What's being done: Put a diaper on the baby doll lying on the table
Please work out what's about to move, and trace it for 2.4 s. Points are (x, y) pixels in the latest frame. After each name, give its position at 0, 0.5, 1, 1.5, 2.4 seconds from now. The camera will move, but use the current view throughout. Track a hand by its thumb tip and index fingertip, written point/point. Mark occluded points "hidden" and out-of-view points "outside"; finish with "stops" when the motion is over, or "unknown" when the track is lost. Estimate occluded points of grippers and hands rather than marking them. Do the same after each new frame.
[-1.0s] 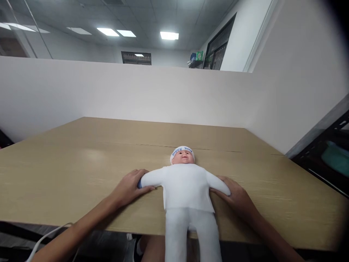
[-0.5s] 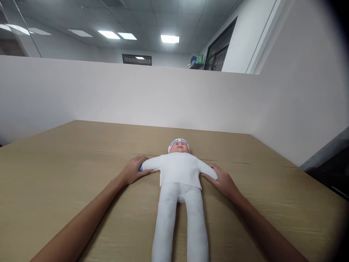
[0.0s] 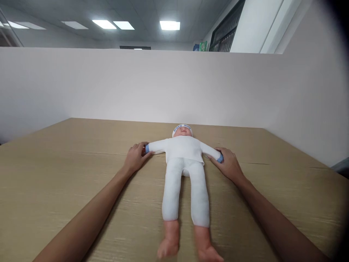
left hand: (153, 151)/(149, 145) (151, 152)/(148, 147) (150, 154)/(145, 149) (141, 148)/(142, 151) outside
right hand: (210, 156)/(214, 150) (218, 157)/(221, 152) (221, 160)/(223, 153) (227, 158)/(225, 156) unknown

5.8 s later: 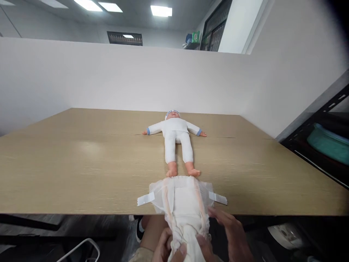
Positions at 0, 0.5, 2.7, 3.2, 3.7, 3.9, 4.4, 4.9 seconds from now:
baby doll in white outfit: (176, 131) (176, 131) (171, 122) (174, 130) stops
white disposable diaper: (188, 235) (181, 218) (175, 149) stops
right hand: (198, 227)/(202, 205) (178, 206)/(173, 182) (182, 136)/(184, 127) (194, 144)/(187, 144) (194, 154)/(187, 155) (195, 155)/(187, 155) (195, 156)/(187, 154) (187, 161)/(183, 151)

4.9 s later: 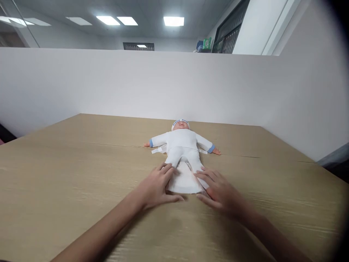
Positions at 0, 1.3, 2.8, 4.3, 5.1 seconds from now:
white disposable diaper: (183, 175) (180, 156) (181, 171) (177, 170) (178, 169)
left hand: (179, 195)/(179, 176) (176, 139)/(177, 144) (201, 166)/(195, 152) (153, 153)/(148, 161) (169, 152)/(165, 153)
right hand: (200, 192)/(194, 176) (189, 141)/(187, 145) (207, 155)/(213, 163) (169, 155)/(174, 156) (181, 148)/(180, 150)

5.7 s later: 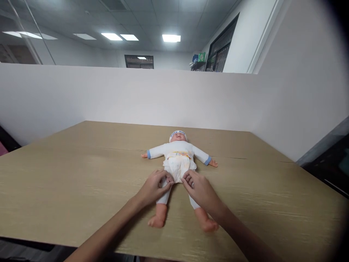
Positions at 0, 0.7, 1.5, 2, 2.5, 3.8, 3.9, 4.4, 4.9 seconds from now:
left hand: (174, 183)/(172, 184) (177, 180)/(173, 180) (173, 179)/(169, 180) (172, 178)/(165, 168) (175, 176)/(173, 177) (170, 170)/(165, 168) (169, 169)/(162, 165) (171, 157)/(172, 155) (166, 162)/(174, 154)
right hand: (184, 179)/(185, 182) (182, 184)/(181, 182) (178, 186)/(178, 180) (182, 180)/(185, 177) (180, 187)/(179, 178) (185, 175)/(189, 177) (190, 172)/(193, 173) (192, 164)/(186, 157) (193, 167)/(185, 156)

